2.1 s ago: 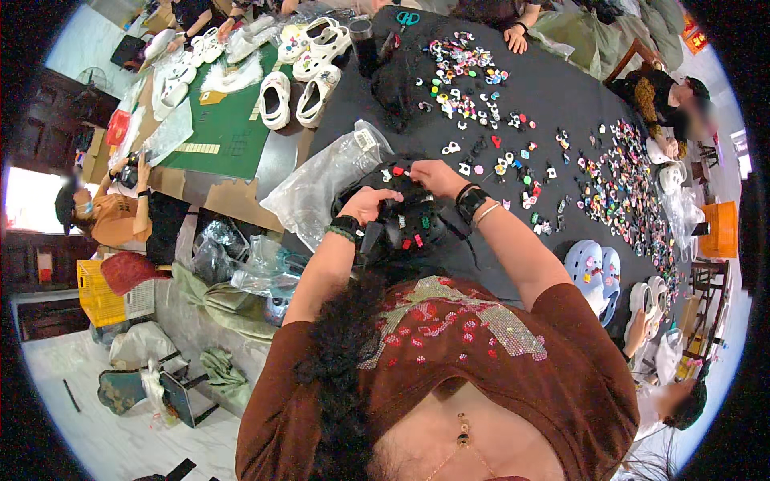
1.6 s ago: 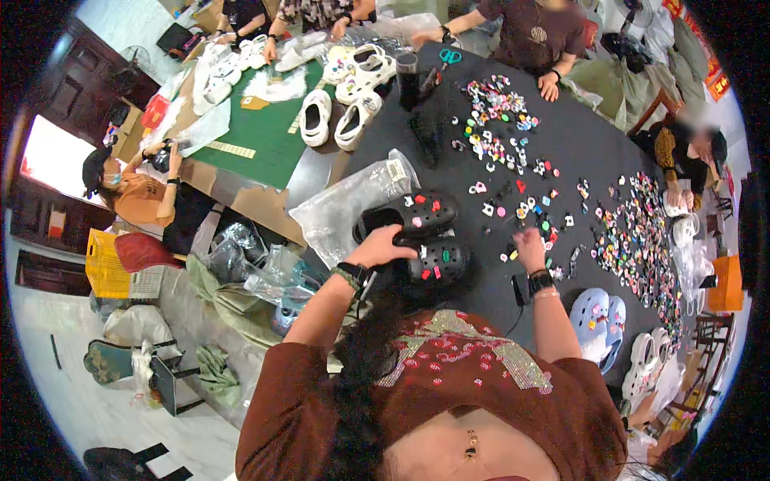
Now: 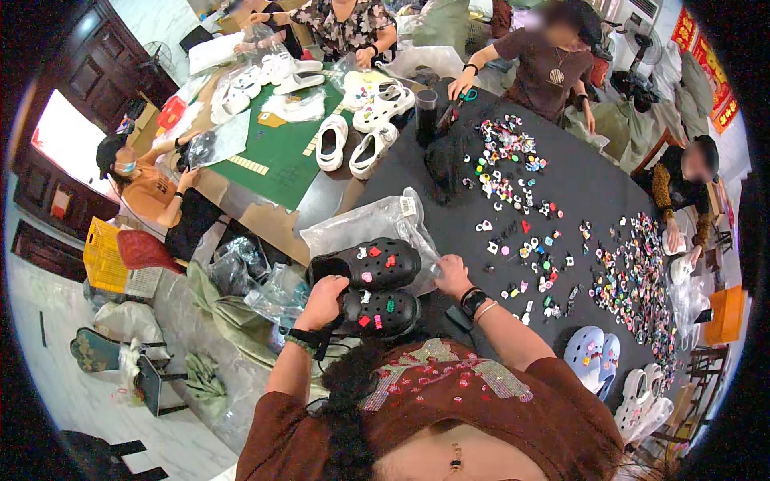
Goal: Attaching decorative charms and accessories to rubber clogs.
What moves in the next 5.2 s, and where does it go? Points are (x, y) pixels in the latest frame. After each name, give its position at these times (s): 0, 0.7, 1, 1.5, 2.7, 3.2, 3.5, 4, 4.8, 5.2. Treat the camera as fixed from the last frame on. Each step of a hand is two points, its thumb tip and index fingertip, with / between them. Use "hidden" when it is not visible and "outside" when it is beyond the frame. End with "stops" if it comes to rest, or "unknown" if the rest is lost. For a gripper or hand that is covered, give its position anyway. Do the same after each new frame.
black clog with charms: (371, 263) (377, 256) (435, 276) (366, 196) (338, 109) (313, 116) stops
black clog with charms: (375, 314) (404, 310) (402, 320) (363, 247) (361, 111) (359, 117) stops
clear plastic bag: (373, 226) (358, 218) (364, 238) (294, 216) (305, 130) (283, 150) stops
light blue clog with stuffing: (584, 357) (584, 357) (584, 357) (584, 357) (584, 357) (584, 357) (584, 357) (585, 356) (570, 325) (464, 268)
light blue clog: (609, 363) (609, 363) (609, 363) (609, 363) (609, 363) (609, 363) (609, 363) (608, 369) (602, 343) (510, 268)
left hand: (341, 295)/(347, 287) (390, 288)/(390, 282) (388, 286)/(393, 255) (324, 222)/(323, 207) (346, 121)/(340, 109) (368, 226)/(364, 204) (377, 276)/(375, 245) (378, 265)/(370, 240) (383, 263)/(373, 247) (445, 264)/(435, 240)
right hand: (434, 280)/(438, 263) (419, 265)/(412, 255) (403, 299)/(389, 289) (442, 274)/(452, 248) (433, 296)/(451, 268) (429, 290)/(443, 258) (427, 286)/(442, 253) (604, 361)/(616, 365) (584, 345)/(588, 351) (491, 279)/(499, 284)

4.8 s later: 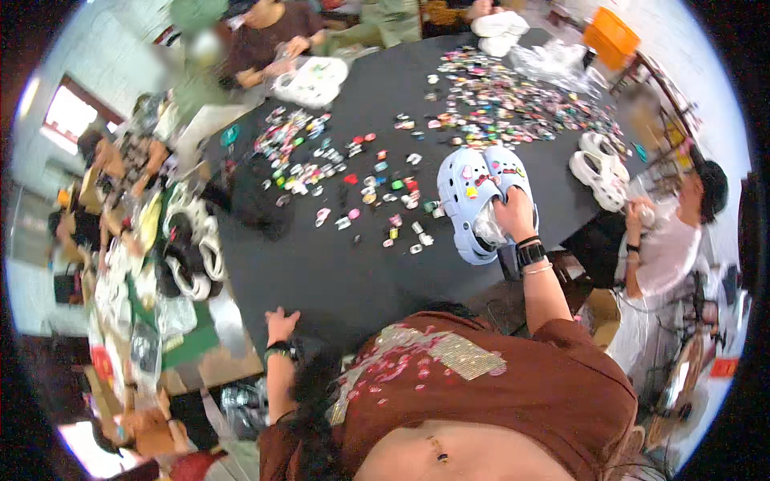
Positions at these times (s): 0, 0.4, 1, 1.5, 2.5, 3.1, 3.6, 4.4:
light blue clog with stuffing: (467, 202) (334, 265) (310, 298) (310, 298) (299, 286) (298, 294) stops
light blue clog: (509, 183) (364, 226) (346, 275) (352, 277) (342, 306) (346, 299) stops
left hand: (299, 314)/(284, 311) (314, 282)/(296, 271) (329, 309)/(288, 295) (326, 310)/(288, 293) (300, 316)/(285, 294) (330, 309)/(336, 305) (347, 298)/(347, 288) (346, 297)/(346, 288)
right hand: (496, 201)/(506, 201) (358, 251)/(371, 245) (352, 282)/(362, 285) (366, 276)/(371, 274) (381, 299)/(379, 293) (395, 285)/(393, 280) (395, 284)/(394, 279) (394, 240)/(395, 233)

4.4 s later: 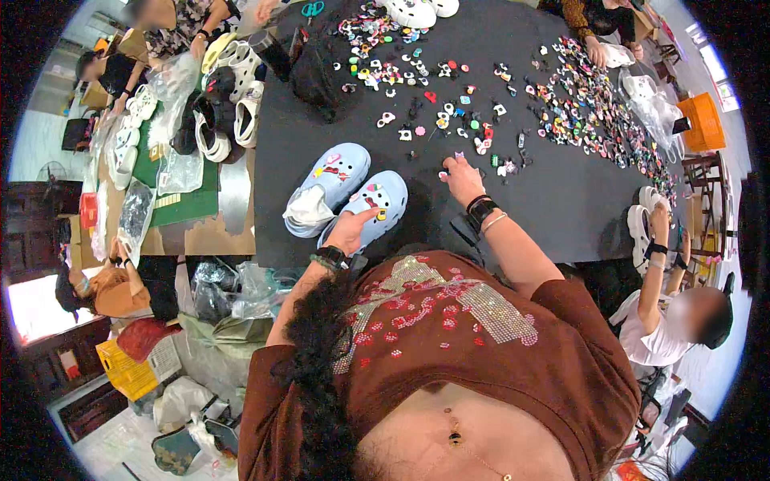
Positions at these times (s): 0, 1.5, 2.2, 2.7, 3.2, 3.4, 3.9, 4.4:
small pink charm: hidden hidden (442, 167) (379, 193) stops
left hand: (377, 210)/(379, 200) (377, 210)/(375, 203) (378, 207)/(377, 198) (374, 208)/(379, 197) (376, 211)/(380, 200) (378, 212)/(380, 203) (372, 212)/(377, 211) (339, 217)/(345, 224)
right hand: (446, 175)/(449, 169) (466, 170)/(463, 167) (441, 169)/(441, 165) (386, 201)/(384, 192) (385, 198)/(380, 184) (384, 194)/(374, 169) (381, 200)/(375, 172) (415, 135)/(424, 129)

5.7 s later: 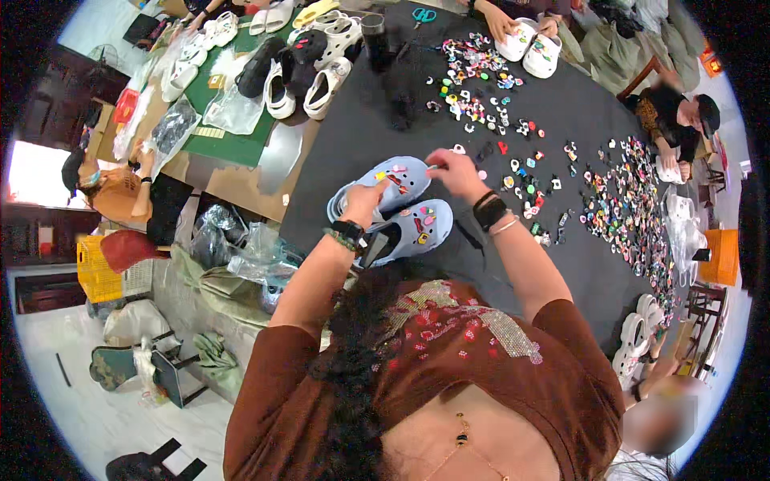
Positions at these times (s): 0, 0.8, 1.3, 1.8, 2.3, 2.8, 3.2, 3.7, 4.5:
left hand: (390, 184)/(381, 198) (393, 189)/(388, 204) (394, 186)/(390, 201) (394, 195)/(390, 210) (387, 191)/(383, 201) (396, 191)/(392, 200) (397, 194)/(393, 205) (395, 196)/(390, 207) (397, 200)/(391, 211)
right hand: (431, 174)/(433, 164) (409, 183)/(409, 172) (411, 181)/(413, 170) (412, 185)/(406, 158) (404, 180)/(407, 168) (411, 187)/(421, 178) (412, 183)/(419, 176) (420, 188)/(424, 183) (418, 190)/(416, 176)

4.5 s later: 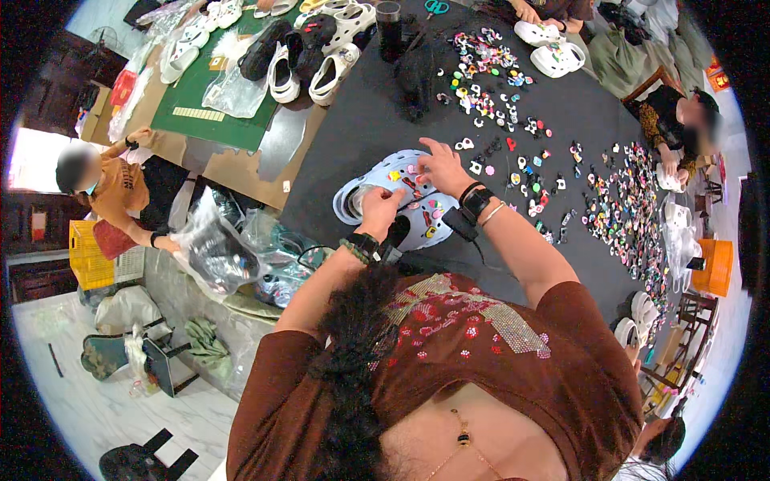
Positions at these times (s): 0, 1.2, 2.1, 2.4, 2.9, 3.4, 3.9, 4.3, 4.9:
light blue clog with stuffing: (385, 182) (396, 182) (305, 143) (251, 114) (237, 49) (589, 62) stops
light blue clog: (421, 222) (422, 226) (341, 161) (280, 114) (269, 41) (262, 54) (269, 68) stops
left hand: (404, 192)/(397, 202) (408, 236)/(399, 208) (310, 158)/(306, 153) (251, 121)/(248, 119) (251, 49)/(249, 51) (269, 79)/(254, 75) (331, 166)/(318, 143) (364, 215)/(355, 181) (359, 224)/(352, 197)
right hand: (425, 183)/(424, 168) (457, 196)/(467, 182) (460, 216)/(473, 191) (461, 220)/(474, 195) (459, 225)/(473, 200) unknown

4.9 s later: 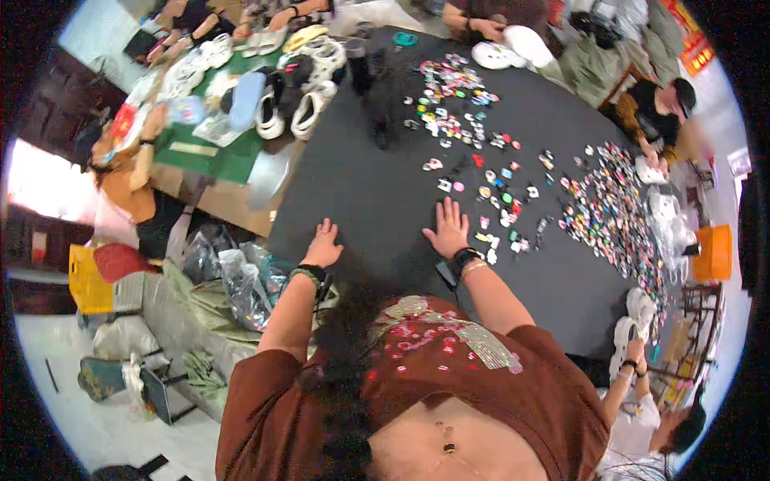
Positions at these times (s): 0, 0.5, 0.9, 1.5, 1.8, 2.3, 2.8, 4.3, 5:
handful of colorful charms: hidden (574, 220) (582, 229) (574, 221) (536, 217) (493, 219) stops
left hand: (341, 248)/(334, 224) (362, 232)/(336, 200) (414, 237)/(381, 190) stops
right hand: (426, 230)/(442, 204) (485, 226)/(489, 215) (567, 232)/(576, 228) (562, 216)/(575, 215) (527, 217)/(536, 214) (497, 203)/(503, 190) (559, 208)/(571, 209) (455, 233)/(454, 204) (356, 246)/(357, 214)

